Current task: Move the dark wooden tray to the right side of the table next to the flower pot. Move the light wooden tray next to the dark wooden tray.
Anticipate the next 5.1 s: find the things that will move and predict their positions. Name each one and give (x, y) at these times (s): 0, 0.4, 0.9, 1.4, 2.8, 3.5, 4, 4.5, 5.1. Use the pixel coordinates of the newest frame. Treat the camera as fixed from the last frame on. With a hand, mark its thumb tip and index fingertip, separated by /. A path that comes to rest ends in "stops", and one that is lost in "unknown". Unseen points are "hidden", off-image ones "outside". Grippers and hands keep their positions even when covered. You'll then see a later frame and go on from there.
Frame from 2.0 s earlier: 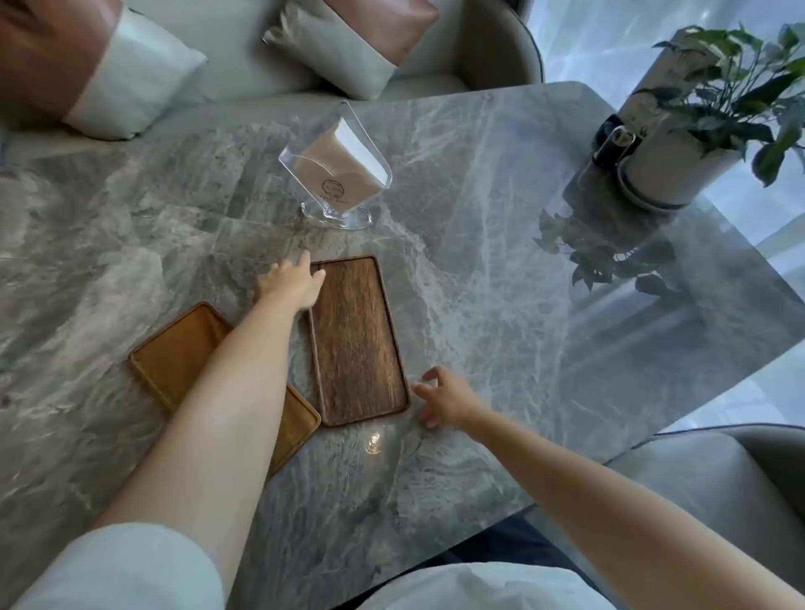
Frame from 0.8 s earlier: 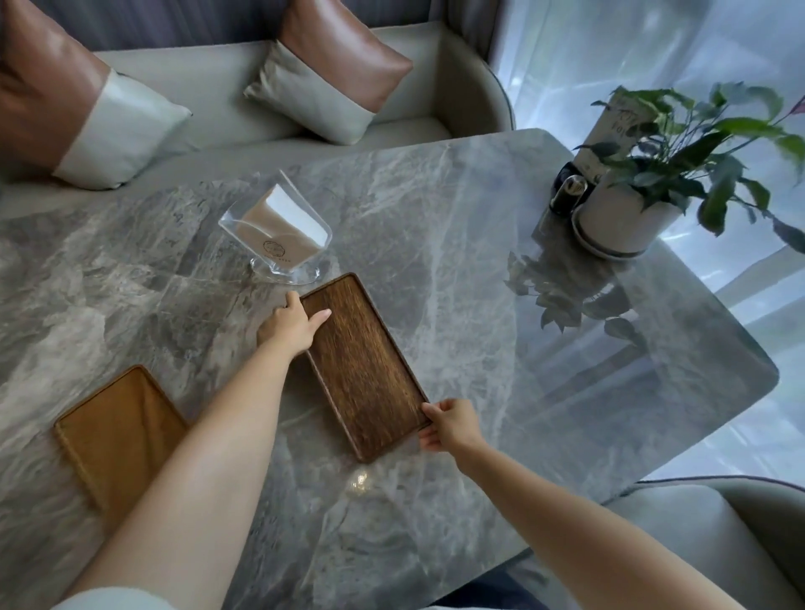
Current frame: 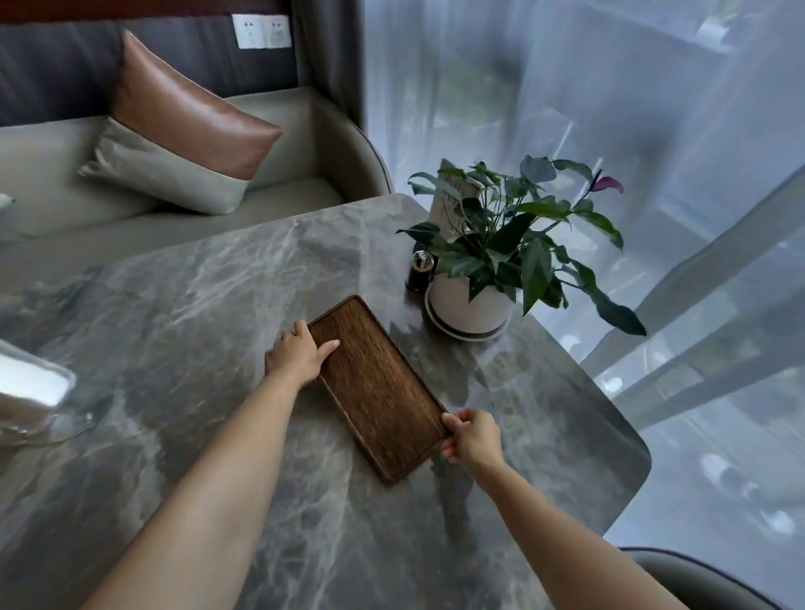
dark wooden tray: (377, 387) (407, 346) (409, 342) (406, 337) stops
light wooden tray: outside outside outside outside outside outside outside outside (167, 395)
left hand: (335, 338)/(298, 329) (367, 306)/(334, 299) (376, 304)/(342, 298) (340, 304)/(320, 277) outside outside outside outside (87, 316)/(47, 313)
right hand: (446, 416)/(449, 429) (466, 367)/(468, 378) (466, 362)/(472, 372) (454, 340)/(470, 337) outside outside outside outside (278, 402)/(286, 430)

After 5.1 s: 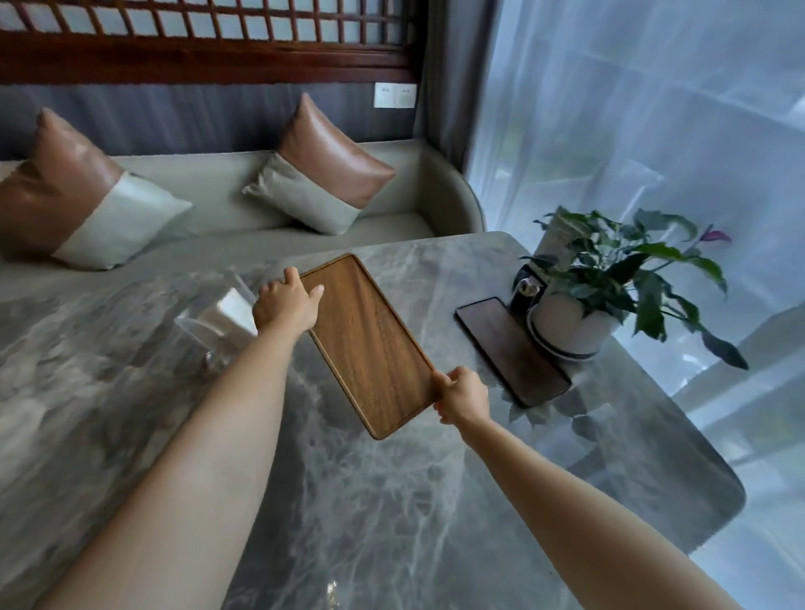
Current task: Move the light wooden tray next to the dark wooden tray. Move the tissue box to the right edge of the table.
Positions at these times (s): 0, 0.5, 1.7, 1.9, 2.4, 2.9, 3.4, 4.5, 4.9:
light wooden tray: (367, 346) (455, 362) (460, 367) stops
clear acrylic tissue holder with napkins: (224, 323) (224, 323) (224, 323) (224, 323) (224, 323) (224, 323) (235, 326) (384, 320) (574, 340)
left hand: (317, 285)/(287, 280) (412, 314)/(386, 309) (426, 325)/(404, 319) (421, 322)/(402, 315) (353, 278)/(335, 238) (204, 319)/(180, 270) (219, 337)/(208, 284) (375, 335)/(361, 276) (561, 354)/(551, 287)
right hand: (436, 368)/(443, 388) (512, 386)/(518, 399) (513, 386)/(519, 398) (511, 375)/(523, 387) (394, 296)/(427, 255) (244, 331)/(278, 268) (240, 340)/(261, 289) (401, 338)/(427, 279) (596, 364)/(639, 305)

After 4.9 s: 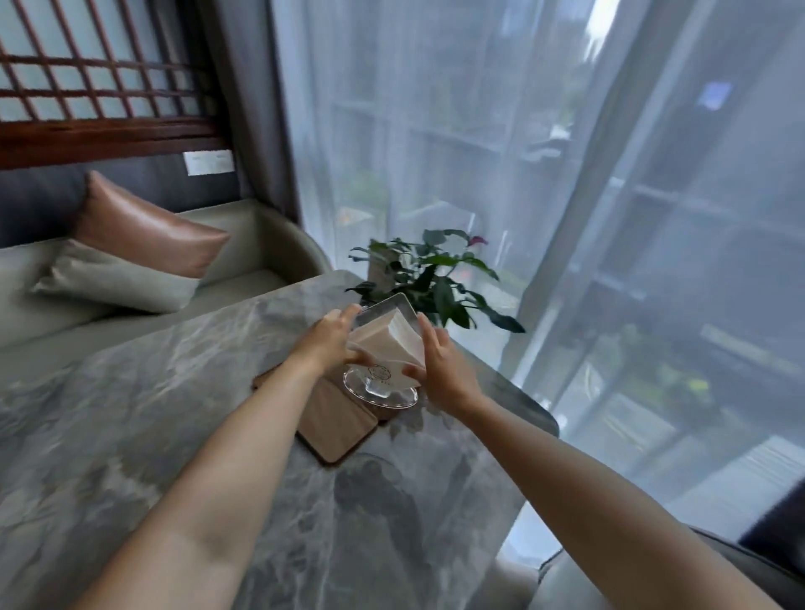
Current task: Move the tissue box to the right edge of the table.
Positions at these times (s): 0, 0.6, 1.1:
clear acrylic tissue holder with napkins: (385, 350) (516, 363) (533, 382)
left hand: (377, 366)/(359, 311) (513, 370)/(496, 332) (528, 384)/(517, 347)
right hand: (403, 365)/(420, 308) (535, 374)/(555, 333) (550, 392)/(569, 356)

